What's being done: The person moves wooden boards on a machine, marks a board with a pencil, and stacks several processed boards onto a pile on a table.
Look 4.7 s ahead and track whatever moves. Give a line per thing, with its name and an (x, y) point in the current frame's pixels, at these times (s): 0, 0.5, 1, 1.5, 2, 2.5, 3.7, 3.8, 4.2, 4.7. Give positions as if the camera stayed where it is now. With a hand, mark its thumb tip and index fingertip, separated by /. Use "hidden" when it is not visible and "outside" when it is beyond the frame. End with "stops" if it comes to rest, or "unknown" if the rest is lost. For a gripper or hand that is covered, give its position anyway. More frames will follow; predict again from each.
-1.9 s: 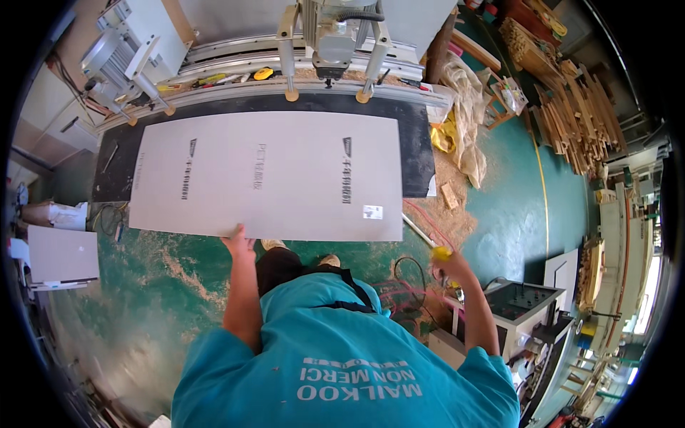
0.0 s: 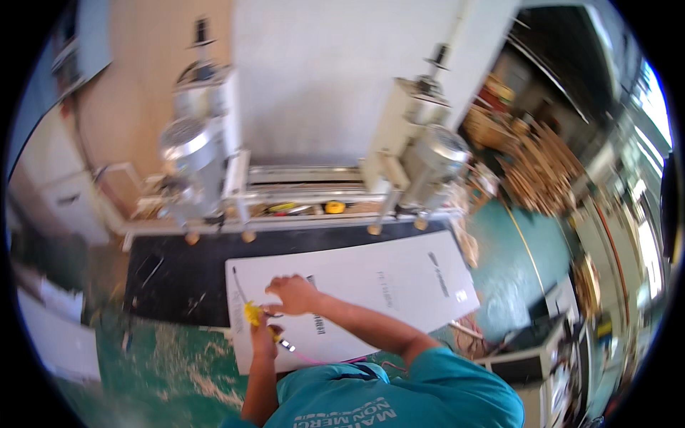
yellow air blow gun with pink hose: (252, 312) (334, 319) (379, 329) (377, 329) (336, 355) (225, 409) outside outside outside (269, 419)
small metal scraper blade: hidden (445, 146) (446, 253) (446, 240) hidden hidden (234, 283) (244, 289) (286, 313) (343, 340)
left hand: (264, 315)/(268, 310) (349, 319)/(349, 324) (394, 333)/(383, 335) (390, 330)/(379, 332) (349, 351)/(340, 356) (234, 401)/(234, 406) outside outside outside (281, 417)/(277, 421)
right hand: (272, 305)/(274, 287) (445, 155)/(450, 151) (449, 256)/(448, 256) (448, 240)/(448, 242) (410, 244)/(411, 246) (230, 273)/(232, 274) (239, 298)/(241, 297) (241, 327)/(243, 328) (261, 378)/(261, 375) (349, 346)/(347, 342)

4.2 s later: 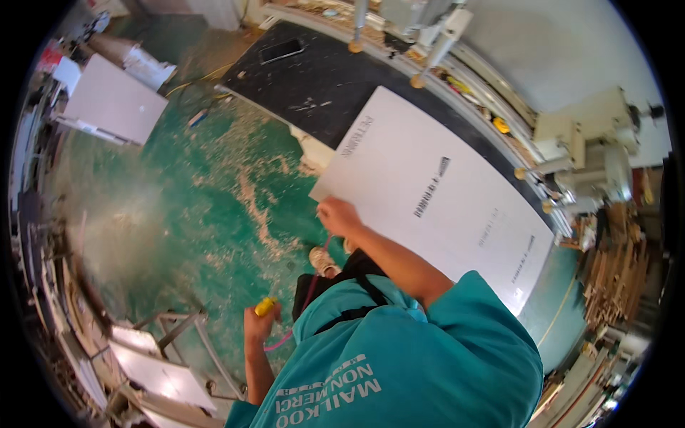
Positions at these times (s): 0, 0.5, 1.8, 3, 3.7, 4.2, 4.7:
yellow air blow gun with pink hose: (263, 307) (300, 261) (469, 297) (447, 254) (386, 284) (248, 270) (216, 259)
small metal scraper blade: (397, 173) (423, 238) (529, 266) (459, 268) (508, 304) (363, 204) (302, 221)
left hand: (277, 304)/(273, 312) (315, 267)/(305, 268) (476, 299)/(466, 304) (451, 266)/(440, 259) (395, 296)/(381, 287) (261, 275)/(252, 273) (225, 262)/(221, 267)
right hand: (324, 215)/(326, 212) (423, 246)/(423, 242) (532, 273)/(531, 271) (458, 283)/(461, 275) (506, 309)/(508, 306) (357, 221)/(360, 213) (306, 231)/(309, 232)

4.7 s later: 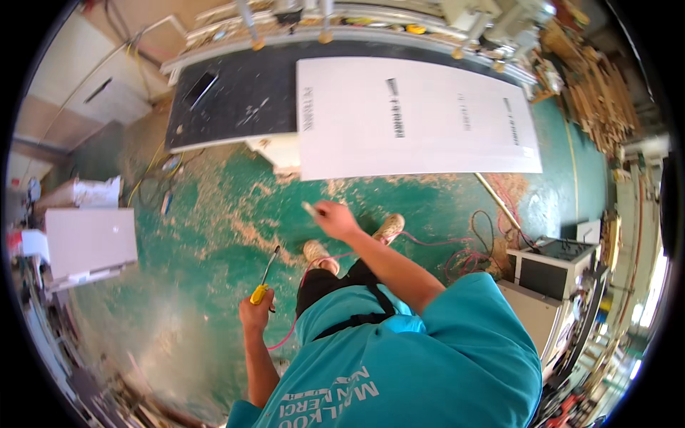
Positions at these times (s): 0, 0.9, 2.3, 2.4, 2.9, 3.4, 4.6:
yellow air blow gun with pink hose: (259, 293) (457, 189) (517, 222) (519, 228) (519, 253) (523, 276) (509, 155)
small metal scraper blade: (309, 209) hidden hidden hidden hidden hidden outside
left hand: (268, 289)/(268, 298) (466, 202)/(450, 205) (523, 218)/(517, 227) (524, 222)/(519, 232) (525, 251)/(517, 258) (531, 272)/(521, 277) (518, 150)/(508, 144)
right hand: (319, 214)/(321, 214) (531, 225)/(530, 225) (516, 94)/(513, 93) (520, 99)/(517, 97) (534, 218)/(531, 218) (532, 167)/(529, 165) (545, 5)/outside

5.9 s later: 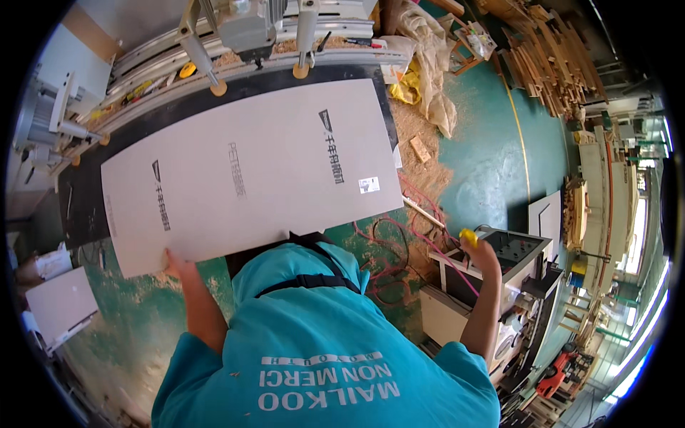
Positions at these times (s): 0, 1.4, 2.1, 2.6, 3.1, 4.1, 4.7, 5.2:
large pale laminated board: (244, 173) (209, 201) (196, 248) (203, 215) (199, 195) (182, 150) (168, 149) (189, 155)
yellow air blow gun with pink hose: (469, 238) (253, 116) (226, 243) (265, 323) (233, 273) (343, 299) (251, 220) (336, 253)
left hand: (167, 245)/(164, 248) (151, 265)/(164, 269) (160, 280)/(157, 264) (174, 273)/(183, 260) (172, 261)/(183, 252) (112, 193)/(113, 175) (107, 195)/(105, 179) (136, 211)/(142, 194)
right hand: (460, 240)/(461, 249) (256, 119)/(249, 109) (220, 227)/(215, 219) (265, 294)/(254, 303) (234, 251)/(228, 246) (335, 296)/(332, 290) (245, 226)/(254, 232) (325, 257)/(329, 261)

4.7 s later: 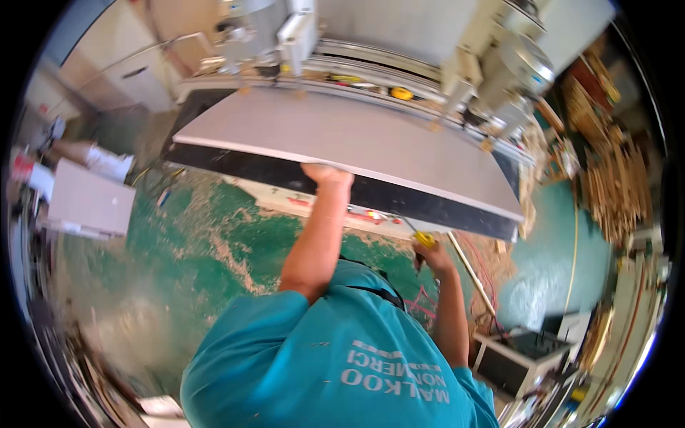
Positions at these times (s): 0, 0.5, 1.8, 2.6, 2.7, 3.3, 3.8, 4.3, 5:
large pale laminated board: (353, 144) (355, 160) (350, 178) stops
yellow air blow gun with pink hose: (424, 239) (473, 288) (280, 209) (319, 181) (318, 184) (351, 183) (341, 167) (307, 171) (333, 202)
small metal scraper blade: hidden hidden (527, 41) (495, 183) (478, 180) (468, 200) (477, 237) (394, 208) (486, 263)
left hand: (304, 140)/(316, 125) (306, 175)/(317, 165) (291, 215)/(288, 213) (331, 189)/(323, 189) (330, 190)/(321, 191) (361, 192)/(351, 190) (352, 177)/(342, 178) (317, 180)/(310, 182) (341, 216)/(330, 211)
right hand: (416, 241)/(419, 249) (464, 289)/(463, 294) (522, 33)/(538, 32) (497, 181)/(496, 182) (484, 183)/(479, 185) (472, 206)/(472, 207) (479, 246)/(480, 244) (398, 222)/(399, 221) (485, 260)/(486, 260)

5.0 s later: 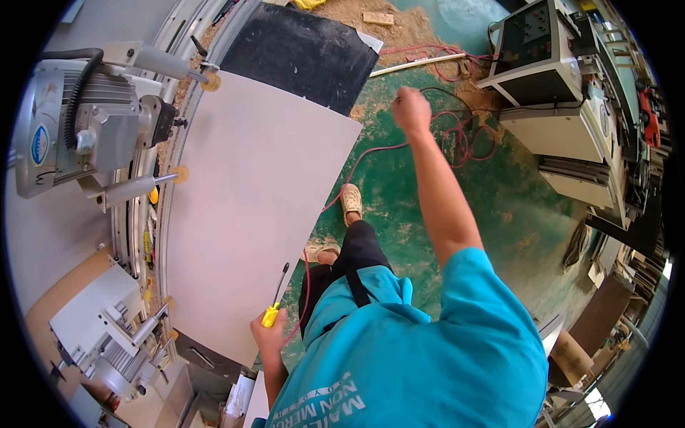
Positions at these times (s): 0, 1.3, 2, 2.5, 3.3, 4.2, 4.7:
yellow air blow gun with pink hose: (270, 316) (271, 385) (259, 399) (268, 403) (272, 395) (236, 384) (257, 377)
small metal scraper blade: (395, 101) (293, 245) (226, 306) (201, 329) (265, 343) (116, 402) hidden
left hand: (284, 311)/(279, 314) (272, 380)/(273, 380) (258, 395)/(261, 394) (267, 399)/(271, 397) (275, 394)/(276, 392) (237, 385)/(241, 382) (247, 396)/(248, 376)
right hand: (390, 101)/(391, 99) (300, 250)/(295, 243) (231, 346)/(229, 344) (205, 331)/(205, 329) (269, 346)/(269, 342) (118, 402)/(115, 402) (258, 383)/(251, 370)

